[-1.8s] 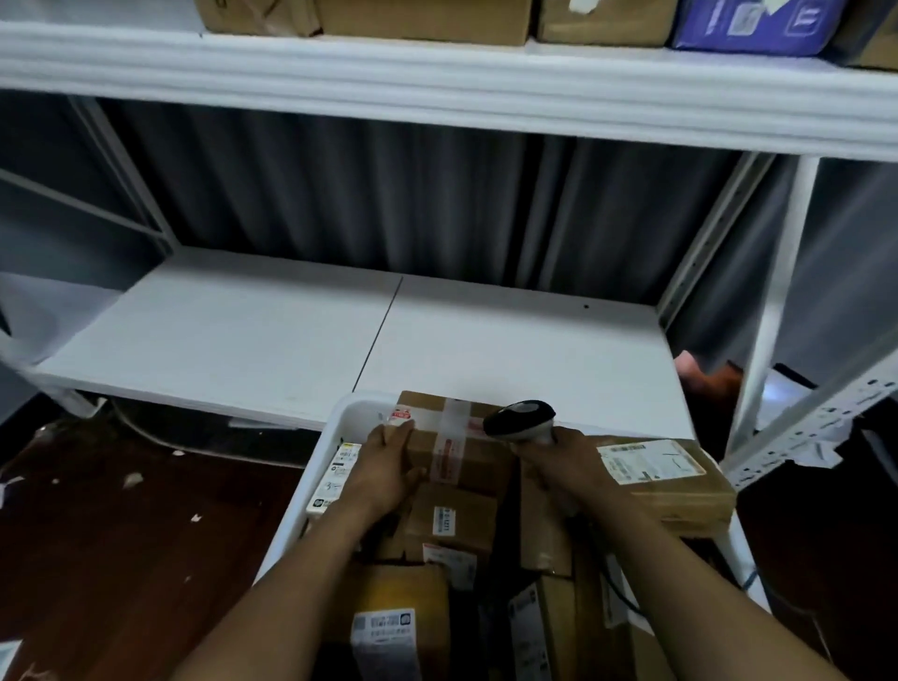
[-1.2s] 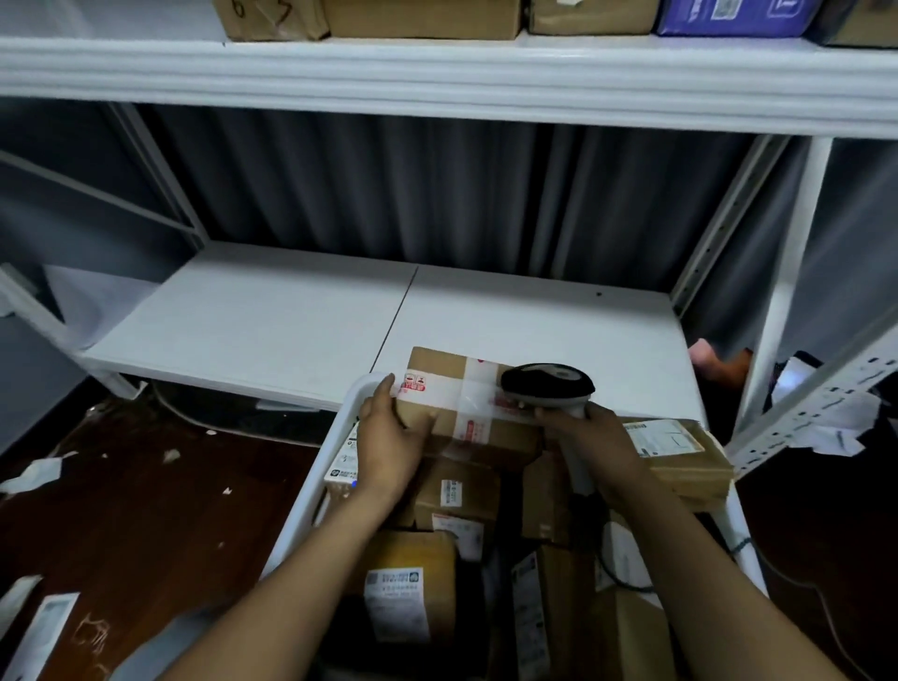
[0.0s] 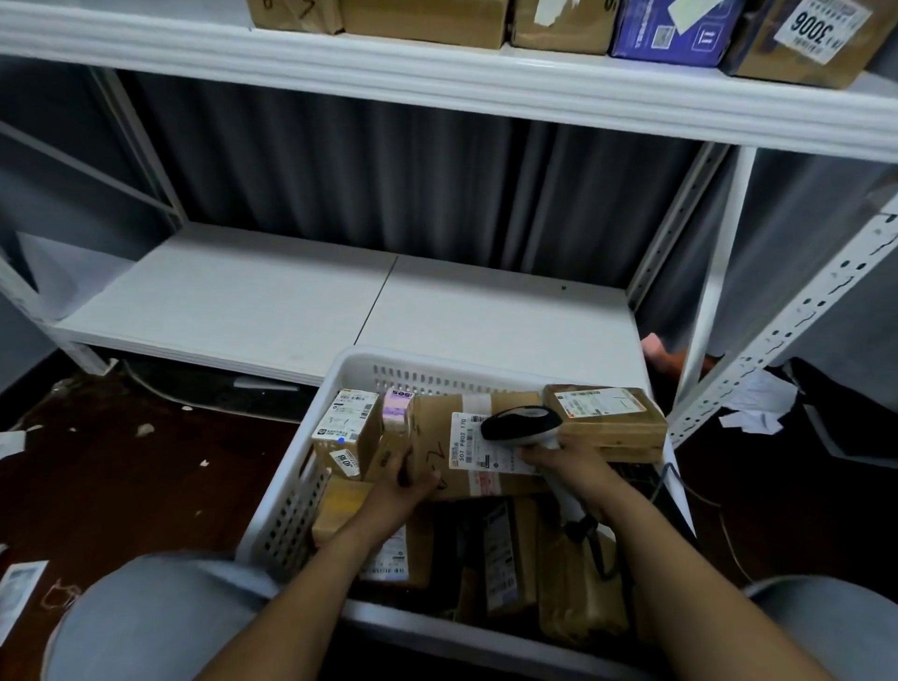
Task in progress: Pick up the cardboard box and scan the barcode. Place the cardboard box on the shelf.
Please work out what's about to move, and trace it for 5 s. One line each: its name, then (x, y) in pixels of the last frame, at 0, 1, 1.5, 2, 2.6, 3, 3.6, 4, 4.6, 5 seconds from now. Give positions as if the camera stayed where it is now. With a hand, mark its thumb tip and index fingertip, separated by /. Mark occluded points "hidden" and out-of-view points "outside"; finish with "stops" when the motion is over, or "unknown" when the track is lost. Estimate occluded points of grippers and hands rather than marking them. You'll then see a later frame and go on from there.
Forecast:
handheld barcode scanner: (526, 428) (594, 388) (618, 381) (593, 355) (452, 32) outside outside outside outside outside
cardboard box with red-and-white tape: (474, 445) (430, 390) (434, 389) (426, 389) (127, 68) outside outside outside outside outside
left hand: (439, 476)/(427, 446) (392, 414)/(331, 355) (396, 419)/(338, 352) (402, 408)/(331, 353) (153, 115)/(112, 153) outside outside outside outside outside
right hand: (520, 449)/(518, 444) (572, 406)/(572, 426) (594, 398)/(595, 416) (568, 378)/(579, 404) (430, 87)/(454, 106) outside outside outside outside outside

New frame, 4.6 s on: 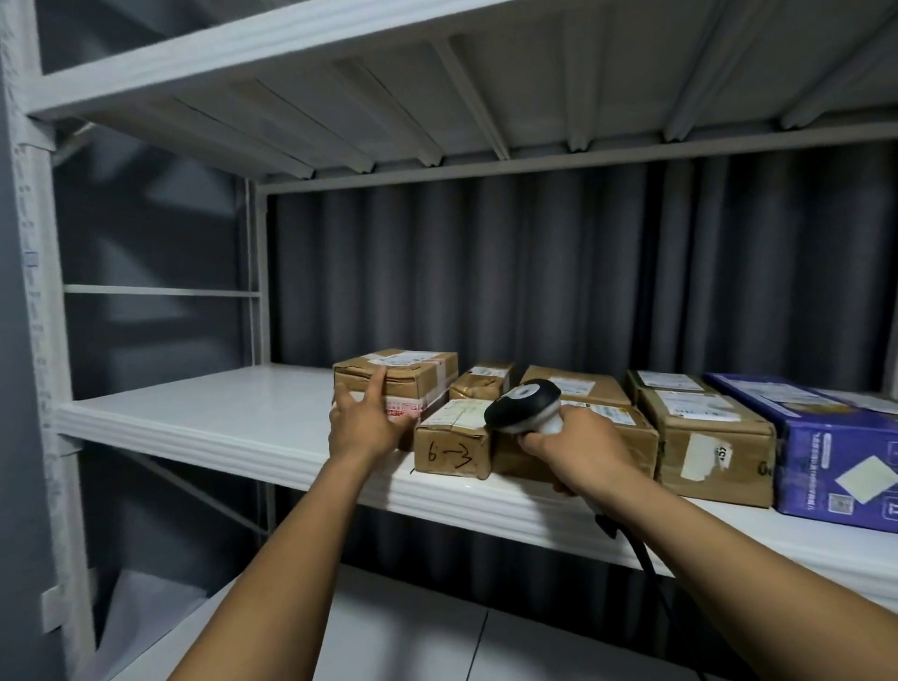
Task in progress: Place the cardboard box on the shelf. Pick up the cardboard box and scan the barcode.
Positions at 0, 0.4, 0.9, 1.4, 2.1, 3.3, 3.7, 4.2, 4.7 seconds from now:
handheld barcode scanner: (526, 411) (542, 416) outside outside outside outside outside outside outside
cardboard box with red-and-white tape: (398, 385) (416, 385) (409, 409) stops
left hand: (415, 408)/(380, 362) (403, 413)/(394, 360) (458, 642)/(453, 565) outside outside unknown
right hand: (522, 432)/(534, 438) (538, 439)/(552, 447) outside outside outside outside outside outside unknown

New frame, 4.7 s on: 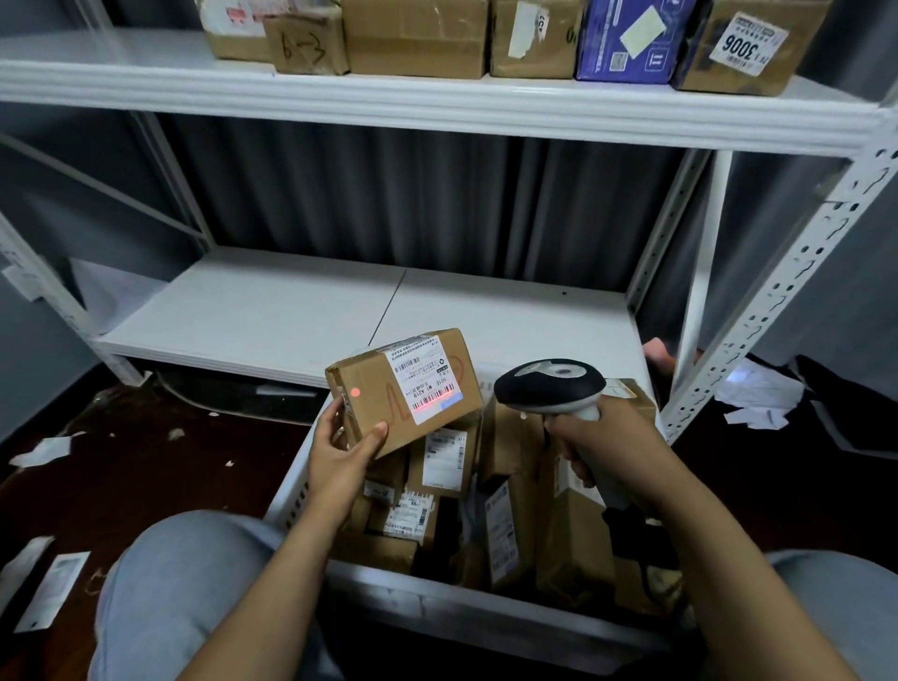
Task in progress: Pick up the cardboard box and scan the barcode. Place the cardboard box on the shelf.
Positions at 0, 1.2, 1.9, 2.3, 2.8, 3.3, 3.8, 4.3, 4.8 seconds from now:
handheld barcode scanner: (553, 392) (406, 119) outside outside outside outside outside outside (488, 181)
yellow-taped cardboard box labelled 2017: (406, 389) (239, 155) (148, 3) outside outside outside outside outside (245, 31)
left hand: (385, 427)/(348, 394) (194, 165)/(154, 183) outside/(82, 54) outside/(80, 22) (210, 40)/(113, 16) (230, 30)/outside (245, 14)/outside (257, 20)/outside (370, 207)/(356, 176)
right hand: (548, 422)/(560, 444) (400, 162)/(411, 173) (329, 31)/(341, 41) (333, 14)/(345, 26) (346, 25)/(357, 33) (361, 30)/(368, 34) (365, 22)/(373, 34) (385, 28)/(394, 40) (492, 218)/(505, 219)

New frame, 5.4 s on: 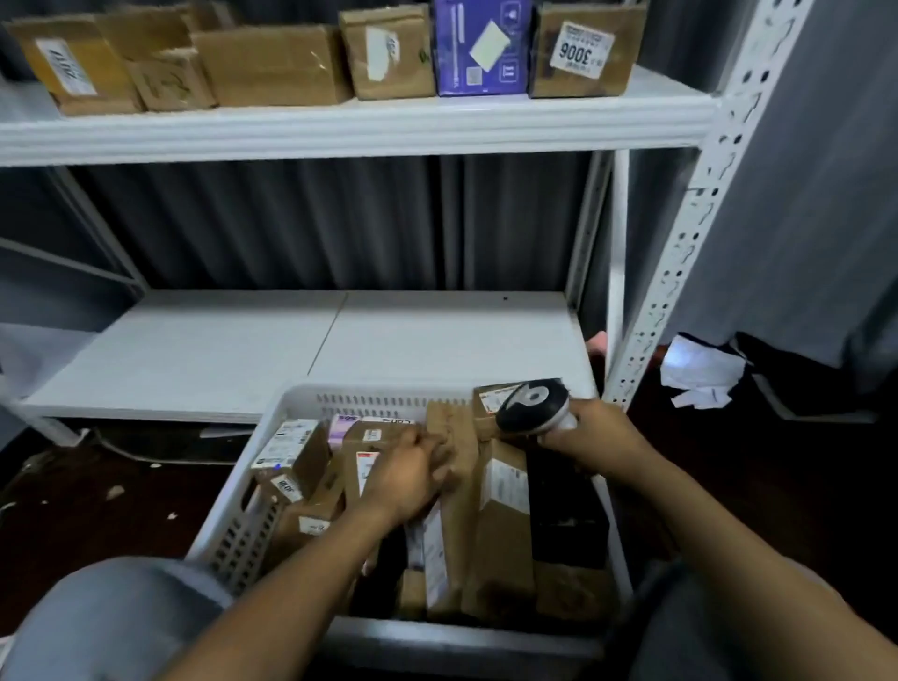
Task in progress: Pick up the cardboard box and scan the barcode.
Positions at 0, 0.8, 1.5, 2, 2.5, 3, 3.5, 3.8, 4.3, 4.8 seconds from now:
handheld barcode scanner: (536, 410) (559, 440) (558, 446) (559, 414) (567, 392) (580, 388) (546, 404) (549, 402) (526, 412) (536, 402)
long narrow cardboard box: (500, 531) (512, 523) (493, 506) (481, 452) (476, 439) (473, 430) (461, 437) (472, 430) (498, 454) (455, 430)
left hand: (453, 465)/(445, 437) (539, 568)/(478, 506) (516, 552)/(483, 494) (459, 517)/(442, 463) (447, 485)/(413, 421) (425, 455)/(396, 415) (391, 432)/(404, 440) (422, 436)/(429, 438) (508, 501)/(476, 426) (439, 453)/(406, 417)
right hand: (538, 436)/(550, 426) (561, 464)/(571, 466) (556, 471)/(570, 472) (546, 436)/(549, 433) (549, 417)/(547, 401) (558, 408)/(554, 394) (531, 427)/(534, 408) (533, 425)/(534, 405) (513, 440)/(507, 418) (520, 427)/(523, 424)

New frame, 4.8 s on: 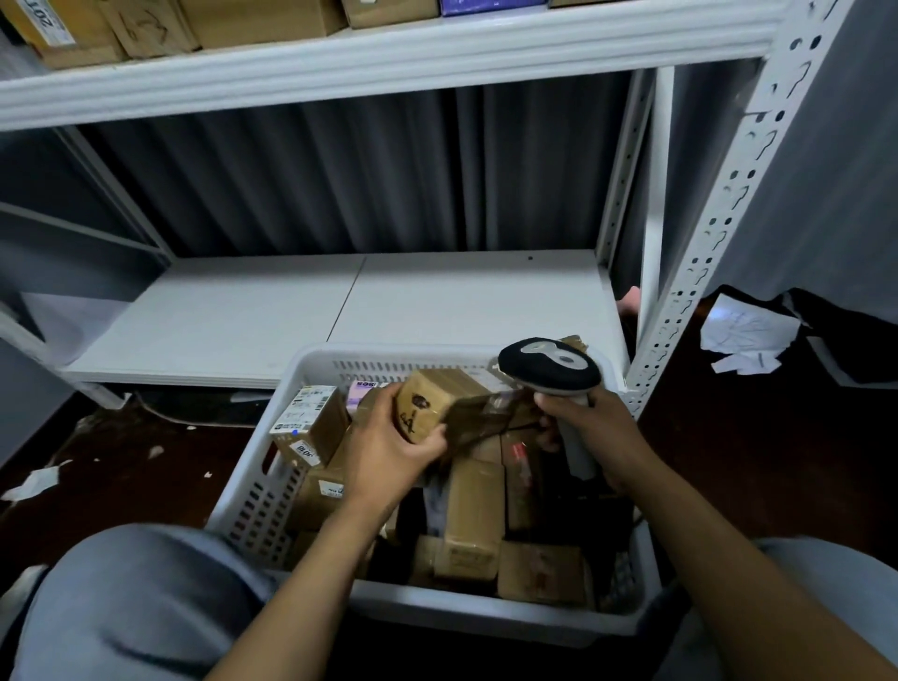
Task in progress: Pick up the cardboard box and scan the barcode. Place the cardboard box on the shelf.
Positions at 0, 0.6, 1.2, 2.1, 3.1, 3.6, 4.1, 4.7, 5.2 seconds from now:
handheld barcode scanner: (551, 371) (575, 377) (575, 370) (162, 87) outside outside outside (366, 268) (454, 355)
long narrow cardboard box: (456, 403) (408, 399) (416, 398) (34, 163) outside (7, 7) outside outside outside
left hand: (444, 425)/(410, 387) (354, 417)/(330, 379) (359, 418)/(338, 381) outside outside (27, 43)/outside (40, 43)/outside (329, 323)/(322, 296) (400, 412)/(392, 381)
right hand: (533, 398)/(536, 394) (563, 401)/(574, 418) (563, 398)/(574, 415) (175, 156)/(197, 176) outside/(100, 8) outside/(119, 6) (130, 1)/(150, 14) (367, 296)/(382, 294) (452, 375)/(468, 377)

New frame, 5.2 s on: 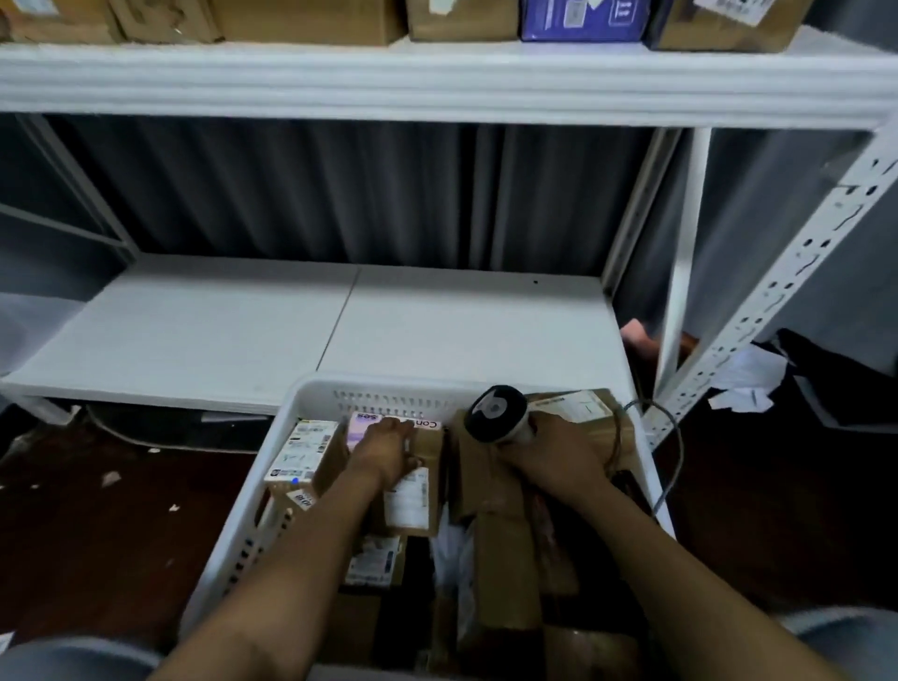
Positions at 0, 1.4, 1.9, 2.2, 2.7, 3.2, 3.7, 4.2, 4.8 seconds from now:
handheld barcode scanner: (501, 417) (541, 342) (519, 350) (536, 339) (542, 332) (615, 203) outside outside outside
cardboard box with red-cornered white label: (408, 484) (443, 410) (376, 389) (381, 390) (389, 384) (427, 267) outside outside outside
left hand: (421, 462)/(408, 424) (373, 412)/(325, 351) (355, 425)/(282, 350) (360, 425)/(293, 349) (365, 420)/(297, 343) (361, 279)/(314, 233) (635, 72)/outside outside outside
right hand: (500, 441)/(517, 443) (512, 366)/(516, 358) (510, 380)/(520, 398) (525, 372)/(543, 394) (528, 363)/(544, 387) (580, 224)/(580, 212) outside outside outside

